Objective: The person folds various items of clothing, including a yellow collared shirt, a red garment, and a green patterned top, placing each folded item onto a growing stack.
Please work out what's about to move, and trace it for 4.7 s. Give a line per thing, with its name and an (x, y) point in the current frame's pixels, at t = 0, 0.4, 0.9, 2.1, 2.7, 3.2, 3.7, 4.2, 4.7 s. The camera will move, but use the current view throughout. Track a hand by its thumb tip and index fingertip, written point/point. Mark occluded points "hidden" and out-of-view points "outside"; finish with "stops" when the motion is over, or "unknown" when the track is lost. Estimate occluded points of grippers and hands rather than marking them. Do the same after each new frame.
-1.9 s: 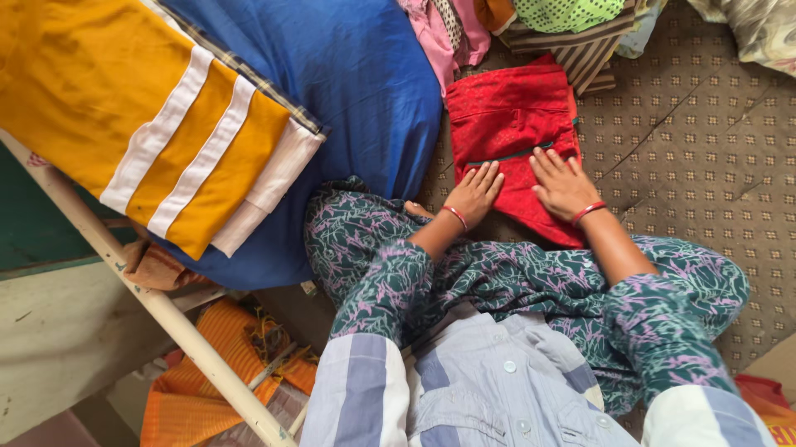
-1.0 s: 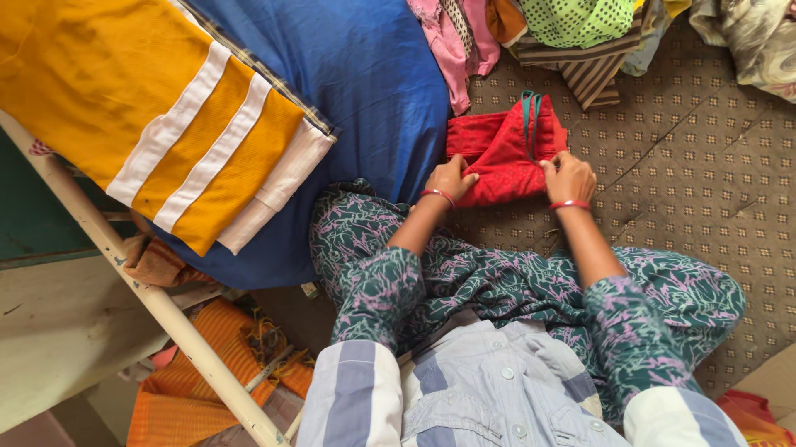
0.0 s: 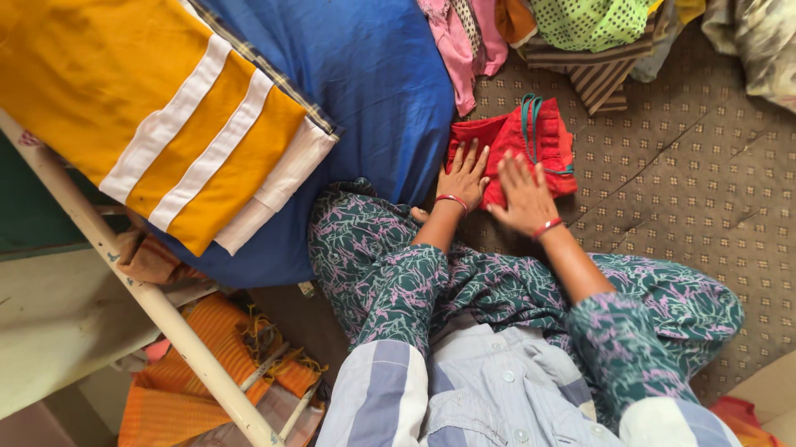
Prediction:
red blouse with teal trim: (512, 151) (508, 153) (454, 158) (178, 152) (165, 167) stops
light green dotted top: (590, 22) (590, 22) (590, 22) (590, 22) (590, 22) (590, 22) (540, 78) (524, 106) (493, 162)
left hand: (486, 176)/(486, 143) (484, 209)/(470, 169) (389, 201)/(346, 163) (211, 153)/(164, 117) (293, 156)/(262, 122) (506, 147)/(509, 112) (499, 145)/(491, 120) (494, 178)/(485, 149) (466, 185)/(459, 149)
right hand: (490, 206)/(502, 159) (500, 186)/(488, 163) (475, 172)/(465, 147) (200, 138)/(171, 93) (331, 181)/(318, 129) (524, 91)/(543, 61) (516, 181)/(517, 163) (527, 164)/(549, 137) (505, 260)/(498, 231)

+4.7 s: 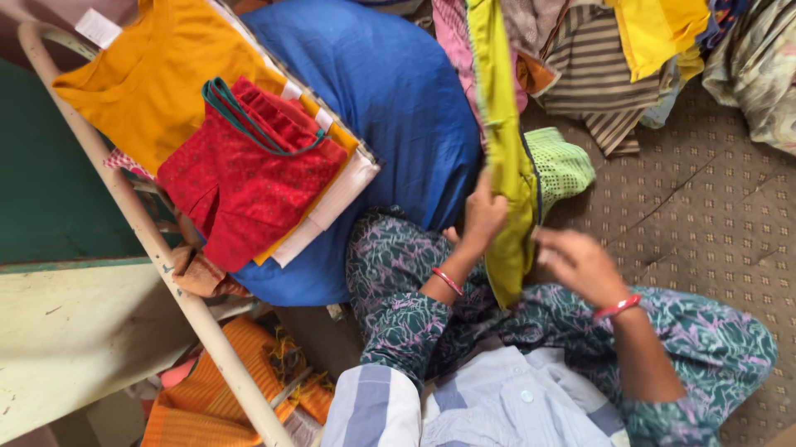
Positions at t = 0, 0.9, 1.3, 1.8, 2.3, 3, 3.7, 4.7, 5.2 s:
light green dotted top: (525, 174) (552, 196) (649, 84) (587, 192) (618, 165) (581, 222) (580, 197) (589, 201) (555, 191)
left hand: (498, 197)/(491, 166) (436, 161)/(465, 145) (455, 86)/(475, 40) (481, 145)/(503, 120) (444, 196)/(458, 173) (516, 244)/(499, 241) (593, 220)/(612, 215) (591, 193)/(598, 175) (609, 200)/(609, 190)
right hand: (541, 257)/(533, 232) (700, 225)/(703, 227) (778, 170)/(789, 160) (677, 207)/(670, 206) (662, 254)/(654, 226) (652, 189)/(662, 179) (624, 227)/(675, 181) (672, 218)/(702, 202) (564, 226)/(567, 213)

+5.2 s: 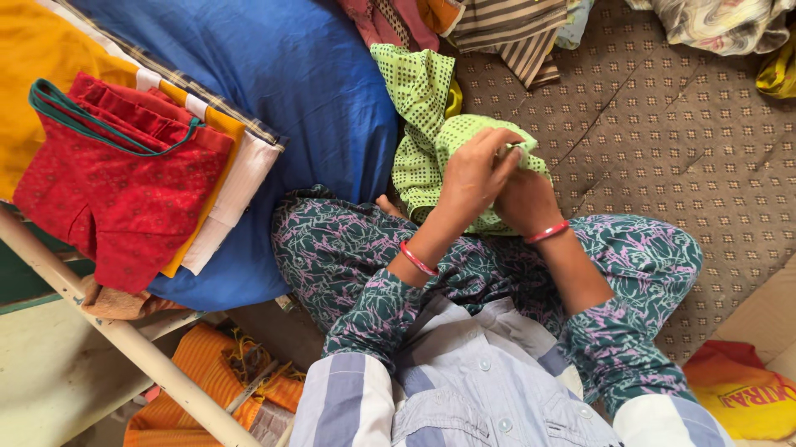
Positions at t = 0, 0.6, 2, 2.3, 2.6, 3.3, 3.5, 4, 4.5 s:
light green dotted top: (454, 155) (478, 168) (583, 113) (572, 115) (543, 115) (581, 54) (553, 110) (517, 137) (497, 148)
left hand: (521, 151)/(521, 139) (456, 119)/(456, 112) (430, 85)/(437, 52) (383, 100)/(383, 93) (435, 153)/(458, 124) (345, 23)/(356, 4) (370, 139)/(373, 125) (493, 183)/(492, 163) (458, 141)/(454, 112)
right hand: (495, 183)/(495, 168) (532, 197)/(542, 190) (761, 125)/(768, 118) (765, 123)/(765, 108) (710, 131)/(730, 106) outside (712, 201)/(727, 185) (527, 184)/(512, 170) (558, 185)/(561, 178)

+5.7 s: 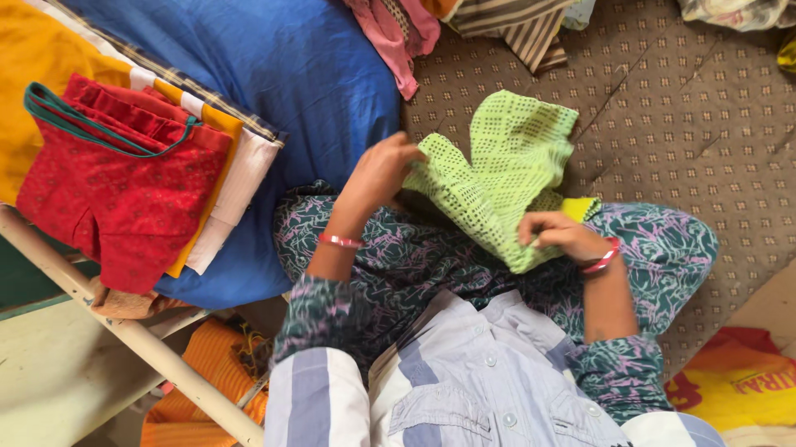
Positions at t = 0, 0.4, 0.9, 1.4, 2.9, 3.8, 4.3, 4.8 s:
light green dotted top: (504, 180) (512, 193) (506, 168) (576, 131) (488, 171) (491, 185) (485, 198) (518, 182)
left hand: (409, 171)/(428, 155) (537, 152)/(540, 151) (551, 186)/(554, 182) (477, 43)/(486, 32) (430, 158)/(427, 158) (485, 115)/(490, 109) (493, 151)/(500, 132) (472, 158)/(462, 134)
right hand: (537, 242)/(528, 240) (494, 267)/(487, 266) (487, 269)/(482, 264) (584, 260)/(574, 248) (506, 124)/(510, 120) (522, 135)/(519, 129) (502, 176)/(508, 112) (564, 136)/(582, 94)

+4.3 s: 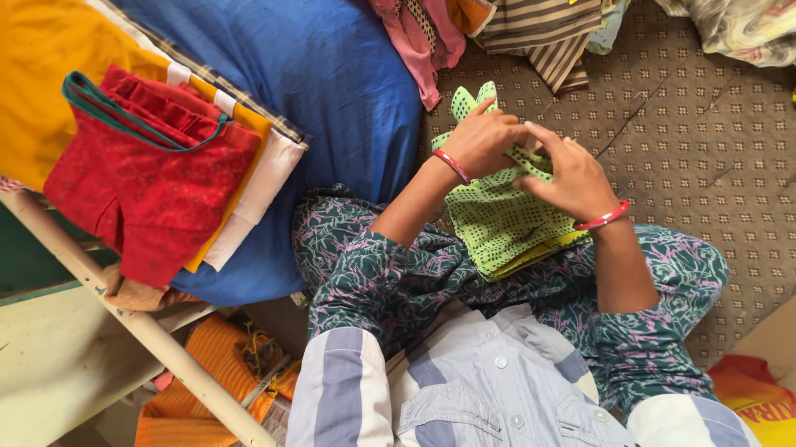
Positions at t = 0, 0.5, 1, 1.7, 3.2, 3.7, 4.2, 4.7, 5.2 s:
light green dotted top: (500, 209) (532, 197) (551, 151) (581, 79) (483, 130) (488, 141) (466, 194) (161, 38) (9, 146)
left hand: (509, 164)/(518, 145) (486, 169)/(476, 145) (470, 106)/(441, 62) (488, 47)/(494, 35) (452, 182)/(430, 177) (474, 185)/(481, 161) (441, 179)/(454, 148) (167, 230)/(127, 211) (85, 151)/(27, 126)
right hand: (520, 188)/(529, 126) (583, 153)/(603, 113) (658, 158)/(674, 124) (678, 152)/(680, 146) (499, 180)/(491, 146) (501, 178)/(490, 159) (489, 202)/(478, 194) (257, 91)/(211, 58) (124, 104)/(74, 96)

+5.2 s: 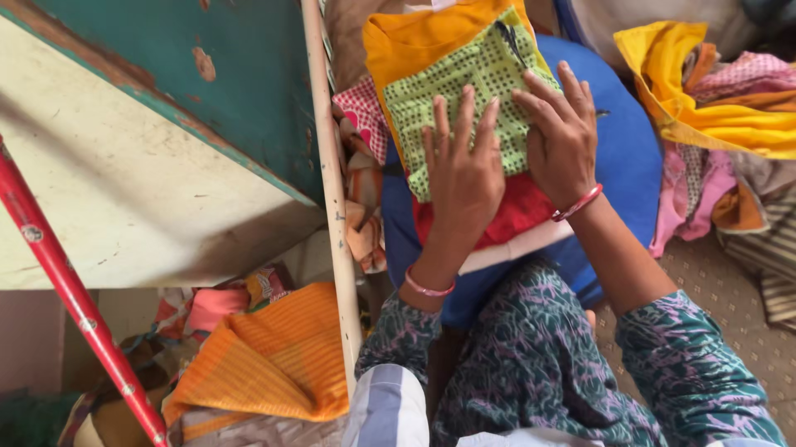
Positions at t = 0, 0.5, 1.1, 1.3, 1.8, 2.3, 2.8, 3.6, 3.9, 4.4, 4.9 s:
light green dotted top: (466, 106) (485, 104) (490, 112) stops
bright yellow garment: (715, 114) (715, 114) (715, 114) (715, 114) (715, 114) (715, 114) outside (769, 385) (750, 382) (750, 367) (725, 376)
left hand: (498, 144)/(493, 103) (471, 116)/(470, 74) (476, 116)/(470, 78) (508, 148)/(495, 107) (729, 296)/(737, 263) (721, 237)/(713, 213) (663, 221)/(641, 209) (653, 331)/(683, 321) (696, 365)/(728, 353) (712, 386)/(732, 379) (709, 382)/(693, 355)
right hand: (537, 129)/(517, 100) (478, 105)/(472, 52) (514, 175)/(522, 130) (532, 216)/(554, 166) (707, 311)/(735, 277) (714, 225)/(724, 197) (717, 299)/(722, 286) (687, 416)/(705, 391) (659, 410)/(673, 397) (663, 395)/(658, 368) (706, 427)/(701, 407)

